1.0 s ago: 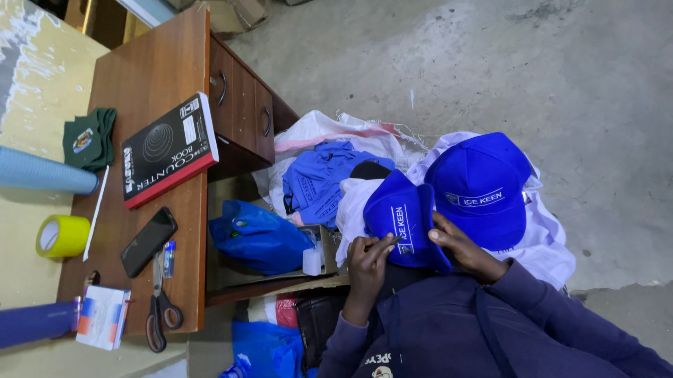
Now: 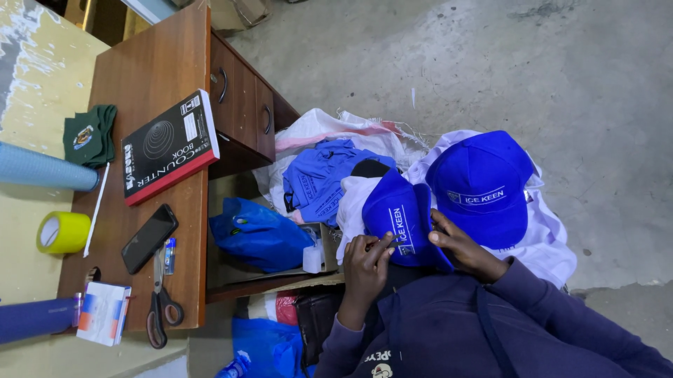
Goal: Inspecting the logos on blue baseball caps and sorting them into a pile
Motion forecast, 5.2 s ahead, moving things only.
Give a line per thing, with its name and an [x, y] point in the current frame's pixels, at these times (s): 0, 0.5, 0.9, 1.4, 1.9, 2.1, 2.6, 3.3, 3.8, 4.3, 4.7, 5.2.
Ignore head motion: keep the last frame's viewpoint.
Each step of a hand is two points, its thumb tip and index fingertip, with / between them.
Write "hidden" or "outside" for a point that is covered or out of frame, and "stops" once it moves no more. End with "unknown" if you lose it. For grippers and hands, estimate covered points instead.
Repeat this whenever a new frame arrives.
blue baseball cap with white logo: [403, 220] [403, 219] [402, 220] [403, 219] [404, 219] [404, 218] [403, 218] [403, 217] [402, 217] [401, 217] [402, 218] [411, 203]
left hand: [392, 249]/[391, 235] [395, 247]/[394, 235] [391, 244]/[393, 234] [392, 245]/[394, 235] [394, 245]/[393, 231] [393, 243]/[394, 231] [394, 248]/[393, 234] [394, 246]/[393, 232] [390, 244]/[388, 230] [390, 241]/[389, 229] [379, 237]/[377, 221] [361, 226]/[354, 193]
right hand: [431, 233]/[417, 208] [429, 236]/[414, 212] [426, 237]/[413, 215] [433, 235]/[417, 209] [433, 234]/[417, 208] [434, 235]/[418, 211] [430, 251]/[414, 218] [431, 249]/[414, 215] [427, 258]/[414, 221] [429, 255]/[417, 222] [433, 249]/[416, 208] [447, 272]/[440, 207]

